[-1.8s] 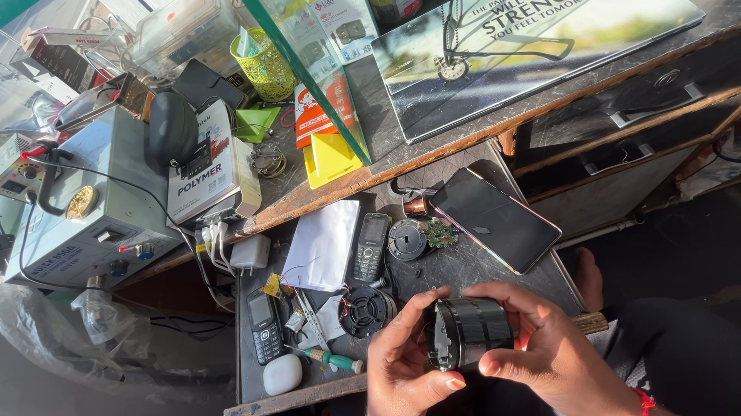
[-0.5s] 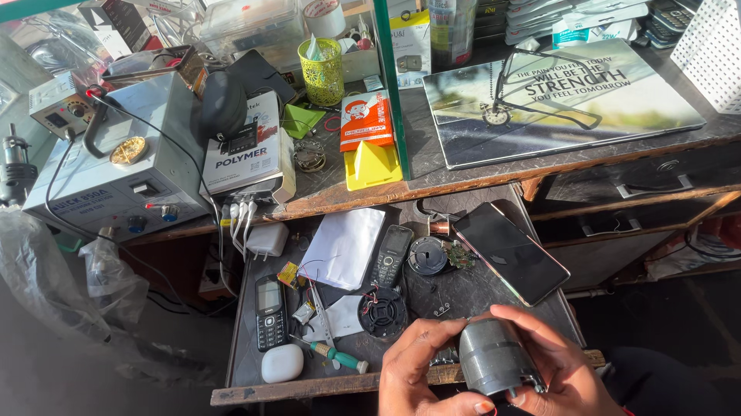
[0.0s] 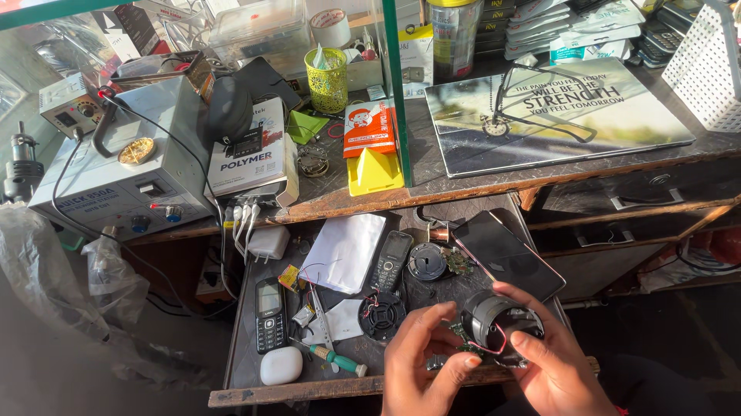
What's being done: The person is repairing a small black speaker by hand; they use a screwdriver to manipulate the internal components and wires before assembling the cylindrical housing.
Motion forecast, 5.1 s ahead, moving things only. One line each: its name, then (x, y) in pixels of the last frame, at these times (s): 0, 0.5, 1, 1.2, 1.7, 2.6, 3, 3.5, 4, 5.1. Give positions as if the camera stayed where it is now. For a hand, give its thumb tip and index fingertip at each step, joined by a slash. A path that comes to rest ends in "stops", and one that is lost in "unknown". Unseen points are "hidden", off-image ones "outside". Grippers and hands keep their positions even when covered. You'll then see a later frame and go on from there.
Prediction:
black cylindrical speaker housing: (501, 327) (506, 324) (514, 317) (515, 312) (502, 320) (498, 314) (489, 311) stops
green circuit board: (461, 334) (461, 344) (472, 342) (479, 344) (455, 349) stops
left hand: (474, 356)/(454, 314) (433, 332)/(429, 339) (461, 340)/(457, 329) (474, 347)/(466, 332) (454, 327)/(455, 331) (399, 343)/(392, 336) (369, 313)/(363, 305) (353, 309)/(352, 305) (354, 308)/(353, 309) (336, 316)/(336, 314)
right hand: (517, 335)/(500, 292) (516, 331)/(506, 292) (518, 313)/(504, 287) (525, 301)/(508, 283) (519, 300)/(498, 282) (495, 341)/(504, 291) (474, 361)/(473, 344) (384, 342)/(386, 303) (376, 321)/(372, 297) (397, 337)/(382, 316)

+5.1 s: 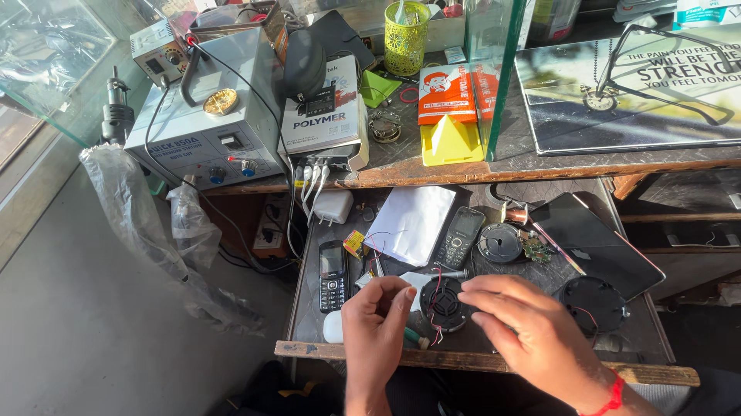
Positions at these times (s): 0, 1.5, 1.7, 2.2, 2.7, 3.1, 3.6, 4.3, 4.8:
left hand: (411, 289)/(409, 287) (471, 334)/(468, 324) (467, 335)/(465, 326) (467, 335)/(467, 326) (469, 337)/(467, 333) (466, 336)/(466, 331) (458, 336)/(460, 328) (464, 340)/(470, 313) (466, 338)/(465, 332)
right hand: (477, 320)/(464, 297) (484, 331)/(478, 320) (486, 332)/(482, 316) (485, 336)/(486, 328) (485, 335)/(489, 332) (481, 335)/(488, 332) (493, 321)/(489, 316) (476, 348)/(475, 324) (488, 331)/(484, 315)

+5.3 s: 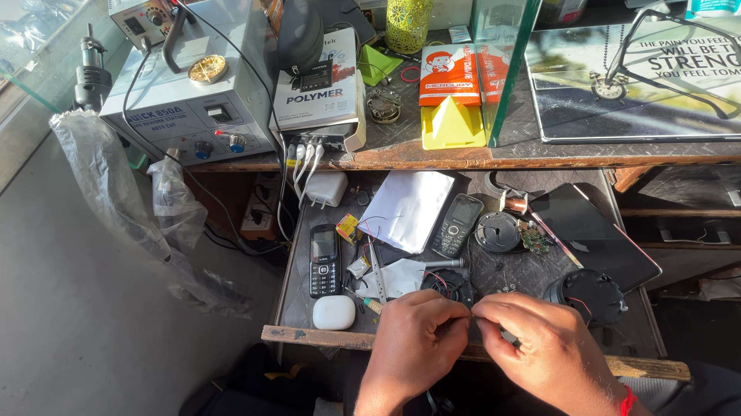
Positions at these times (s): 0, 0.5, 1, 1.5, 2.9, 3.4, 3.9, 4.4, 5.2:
left hand: (461, 324)/(466, 316) (462, 326)/(466, 320) (460, 325)/(468, 316) (452, 324)/(458, 315) (458, 322)/(458, 309) (456, 321)/(457, 311) (457, 316)/(458, 313) (453, 313)/(454, 304) (454, 318)/(453, 311)
right hand: (484, 324)/(482, 309) (484, 323)/(484, 310) (479, 319)/(481, 309) (482, 313)/(484, 306) (480, 328)/(482, 307) (472, 322)/(473, 309) (472, 312)/(469, 302) stops

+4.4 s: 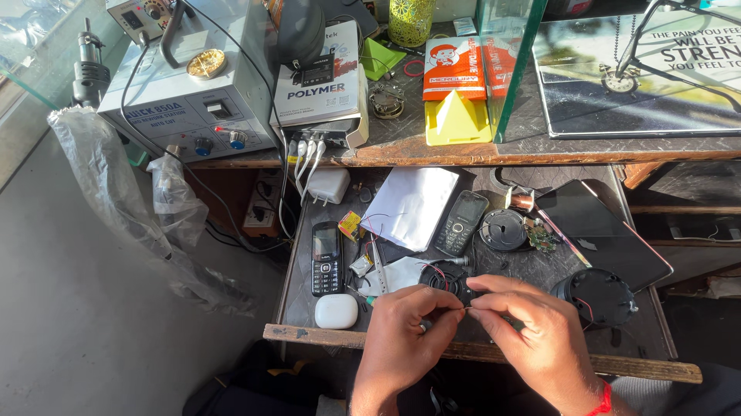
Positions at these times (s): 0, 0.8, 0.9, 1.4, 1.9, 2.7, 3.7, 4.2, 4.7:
left hand: (456, 315)/(457, 306) (457, 320)/(456, 313) (457, 322)/(457, 315) (458, 321)/(460, 310) (464, 323)/(460, 313) (464, 332)/(461, 321) (464, 340)/(467, 328) (455, 329)/(459, 315) (460, 329)/(460, 317)
right hand: (479, 314)/(481, 301) (476, 317)/(476, 301) (477, 315)/(476, 303) (479, 310)/(479, 300) (473, 314)/(475, 310) (479, 316)/(485, 322) (486, 326)/(492, 334) (491, 327)/(492, 327) (490, 323)/(488, 308)

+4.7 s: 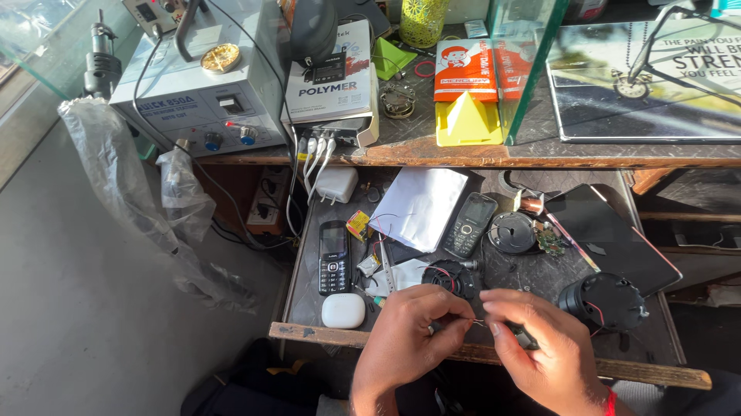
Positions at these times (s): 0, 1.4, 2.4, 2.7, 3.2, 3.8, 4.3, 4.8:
left hand: (467, 327)/(467, 315) (592, 334)/(588, 324) (592, 336)/(591, 325) (590, 344)/(585, 327) (544, 322)/(536, 318) (542, 317)/(536, 308) (567, 328)/(564, 324) (565, 327)/(565, 311)
right hand: (496, 321)/(495, 307) (608, 332)/(606, 322) (604, 335)/(605, 332) (603, 337)/(606, 332) (540, 293)/(540, 282) (570, 314)/(569, 303) (587, 333)/(595, 325) (585, 331)/(584, 313)

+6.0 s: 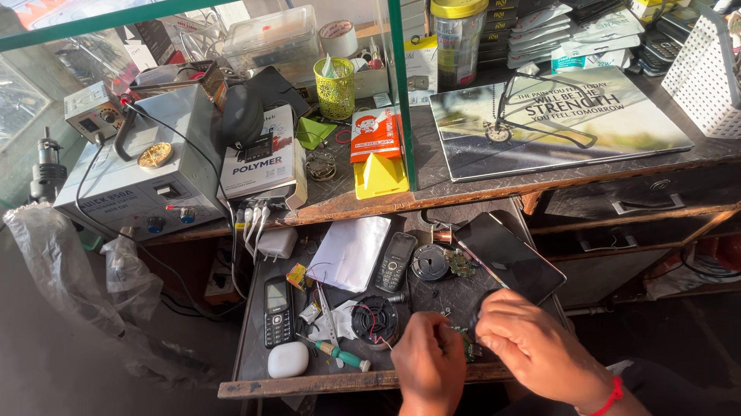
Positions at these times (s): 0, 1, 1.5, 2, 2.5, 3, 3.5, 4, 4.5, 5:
left hand: (455, 328)/(450, 325) (454, 322)/(459, 320) (479, 338)/(472, 317) (475, 337)/(471, 330) (471, 333)/(466, 326) (455, 324)/(452, 324) (472, 335)/(465, 316) (470, 333)/(468, 326) (469, 331)/(463, 328) (463, 331)/(458, 325)
right hand: (488, 335)/(491, 337) (485, 325)/(479, 320) (487, 327)/(483, 319) (486, 332)/(482, 322) (491, 330)/(483, 326) (485, 330)/(485, 324) (485, 333)/(482, 324) (484, 334)/(484, 329) (485, 332)/(491, 333) (484, 329)/(495, 333)

